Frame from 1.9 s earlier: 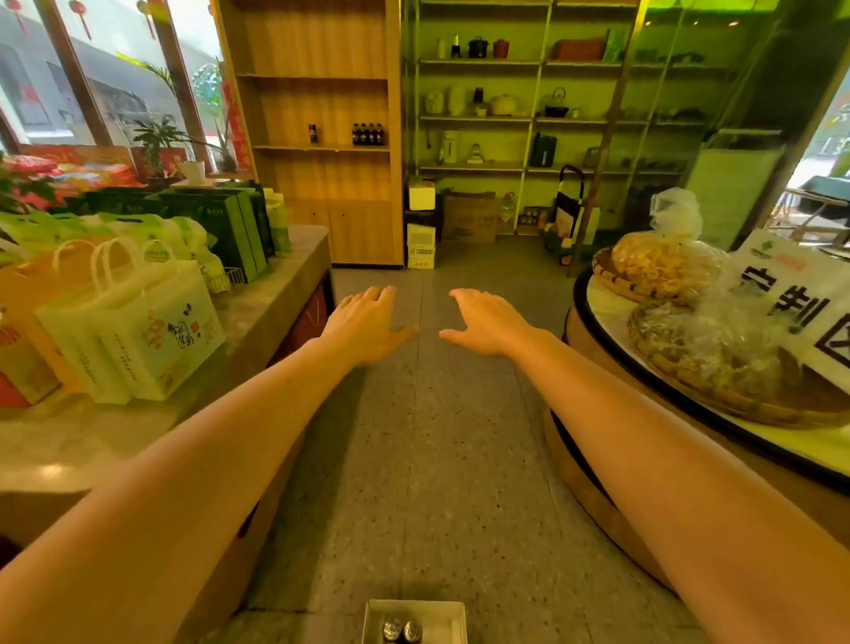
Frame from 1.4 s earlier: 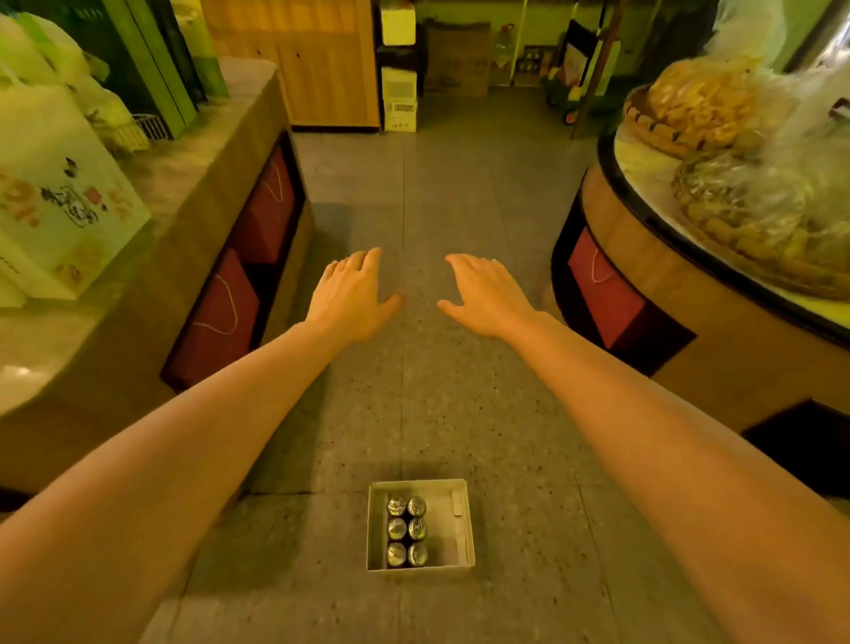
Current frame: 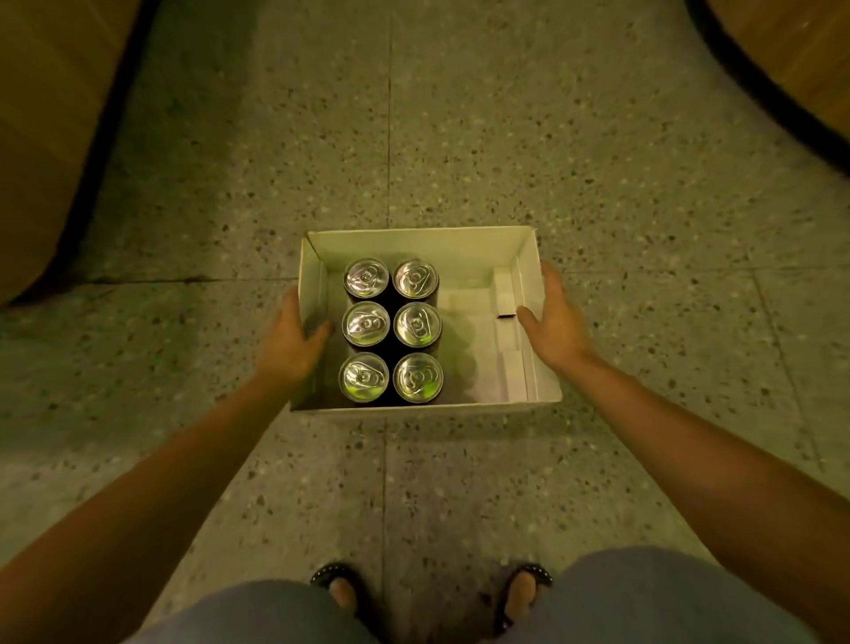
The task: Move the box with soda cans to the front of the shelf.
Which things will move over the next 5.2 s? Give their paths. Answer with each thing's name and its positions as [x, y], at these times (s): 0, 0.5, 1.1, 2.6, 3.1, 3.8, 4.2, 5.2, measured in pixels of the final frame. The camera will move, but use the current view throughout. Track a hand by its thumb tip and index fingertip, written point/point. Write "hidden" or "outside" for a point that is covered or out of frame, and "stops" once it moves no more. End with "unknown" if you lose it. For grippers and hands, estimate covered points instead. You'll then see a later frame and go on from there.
white cardboard box: hidden [370, 237] hidden hidden hidden hidden hidden outside
left hand: [336, 321]/[304, 289] [313, 329]/[311, 291] [238, 191]/[243, 118] unknown
right hand: [520, 308]/[542, 260] [536, 310]/[527, 285] [641, 159]/[622, 115] unknown

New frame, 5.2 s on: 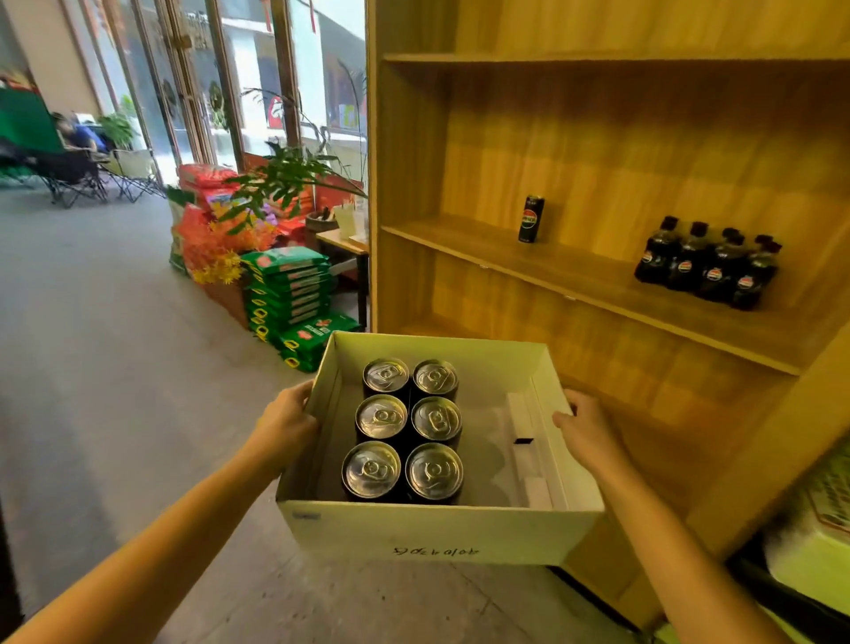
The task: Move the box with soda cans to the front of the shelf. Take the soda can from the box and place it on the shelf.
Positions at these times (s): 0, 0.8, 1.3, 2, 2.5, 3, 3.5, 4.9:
white cardboard box: [441, 445] [388, 322] [398, 384] [394, 505] [395, 530] [393, 534] [389, 527] [389, 527]
black Pepsi can: [386, 381] [386, 381] [386, 381] [386, 381] [386, 381] [386, 381] [386, 381] [396, 484]
black Pepsi can: [434, 382] [434, 382] [434, 382] [434, 382] [434, 382] [434, 382] [434, 382] [399, 482]
left hand: [316, 421]/[331, 382] [349, 305]/[364, 295] [360, 369]/[380, 359] [365, 483]/[377, 478] [368, 507]/[379, 502] [368, 512]/[377, 501] [387, 514]/[396, 508] [399, 492]/[406, 479]
right hand: [551, 404]/[543, 383] [456, 345]/[465, 339] [448, 411]/[458, 405] [429, 532]/[437, 529] [428, 558]/[436, 553] [424, 560]/[437, 554] [397, 520]/[404, 511] [404, 493]/[418, 489]

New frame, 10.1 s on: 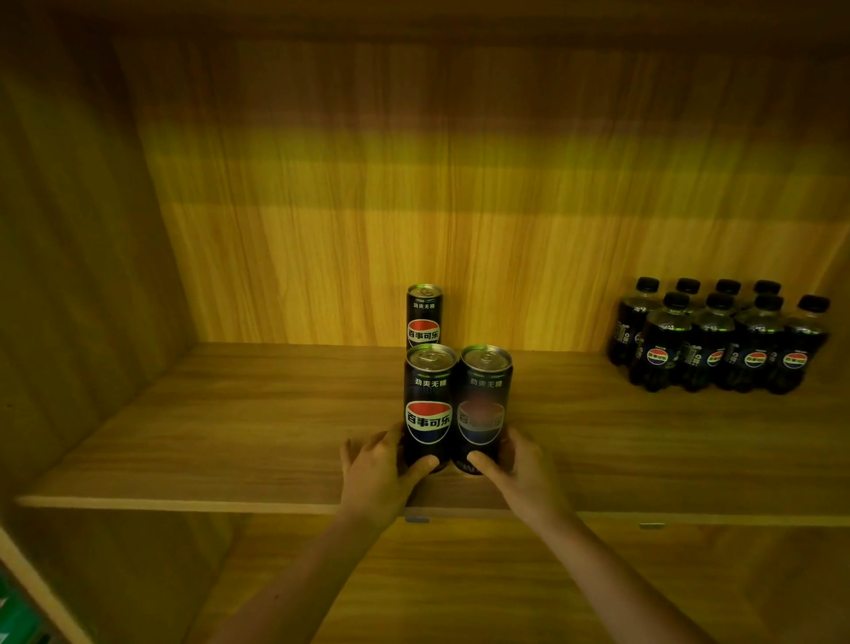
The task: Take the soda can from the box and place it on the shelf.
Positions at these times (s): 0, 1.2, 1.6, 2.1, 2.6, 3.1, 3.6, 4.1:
black Pepsi can: [429, 409] [426, 350] [424, 338] stops
black Pepsi can: [482, 410] [466, 351] [463, 339] stops
left hand: [432, 449]/[408, 414] [425, 384]/[384, 357] [440, 400]/[404, 335] outside/[335, 532] outside outside outside outside
right hand: [465, 452]/[484, 423] [468, 384]/[504, 362] [458, 389]/[490, 334] outside/[457, 529] outside outside outside outside

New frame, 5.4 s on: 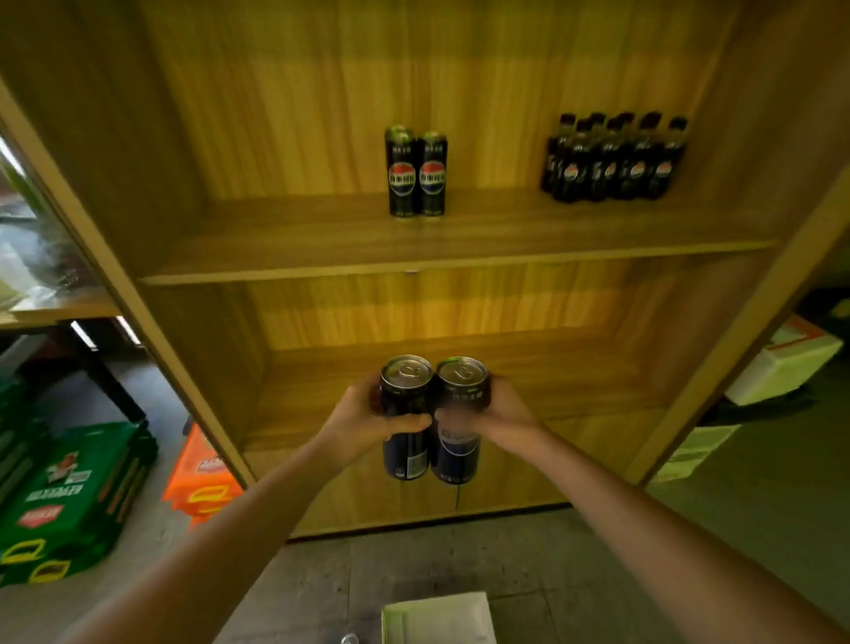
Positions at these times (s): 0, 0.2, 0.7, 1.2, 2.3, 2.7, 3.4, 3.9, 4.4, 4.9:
black Pepsi can: [406, 418] [404, 332] [425, 215] [414, 200] [409, 206] [409, 204] [405, 199] [405, 184] stops
black Pepsi can: [458, 420] [463, 334] [470, 216] [449, 198] [445, 205] [443, 203] [439, 198] [438, 183] stops
left hand: [430, 424]/[416, 379] [431, 332]/[409, 285] [448, 210]/[428, 185] [430, 196]/[413, 177] [428, 238]/[390, 224] [421, 233]/[394, 213] [419, 228]/[389, 214] [418, 211]/[373, 171] [418, 217]/[373, 154] [413, 367]/[382, 296]
right hand: [433, 422]/[440, 381] [432, 332]/[446, 291] [447, 212]/[458, 187] [431, 194]/[438, 177] [430, 235]/[446, 217] [429, 232]/[445, 221] [424, 228]/[442, 218] [434, 200]/[452, 166] [425, 223]/[441, 159] [416, 378]/[430, 310]

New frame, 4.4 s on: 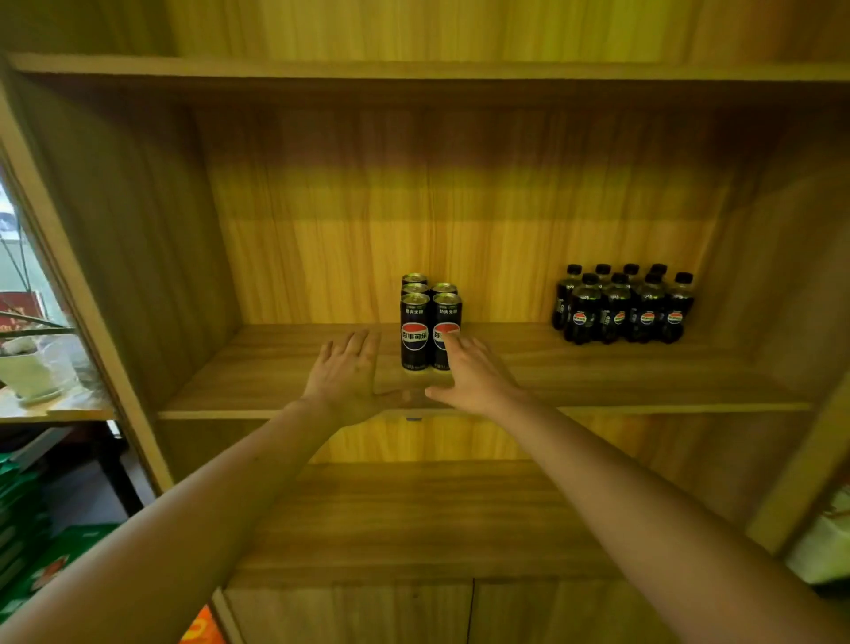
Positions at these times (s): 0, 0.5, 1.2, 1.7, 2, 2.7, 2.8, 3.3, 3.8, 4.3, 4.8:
black Pepsi can: hidden outside outside outside outside outside outside outside [337, 569] [406, 366] [417, 348]
black Pepsi can: hidden outside outside outside outside outside outside outside [384, 580] [445, 366] [449, 345]
left hand: [413, 389]/[377, 323] [397, 551]/[373, 464] outside outside outside outside outside outside [382, 554]/[380, 516] [435, 350]/[423, 335] [441, 336]/[428, 323]
right hand: [421, 390]/[441, 327] [401, 561]/[423, 478] outside outside outside outside outside outside [376, 563]/[390, 515] [426, 351]/[443, 327] [433, 340]/[446, 317]

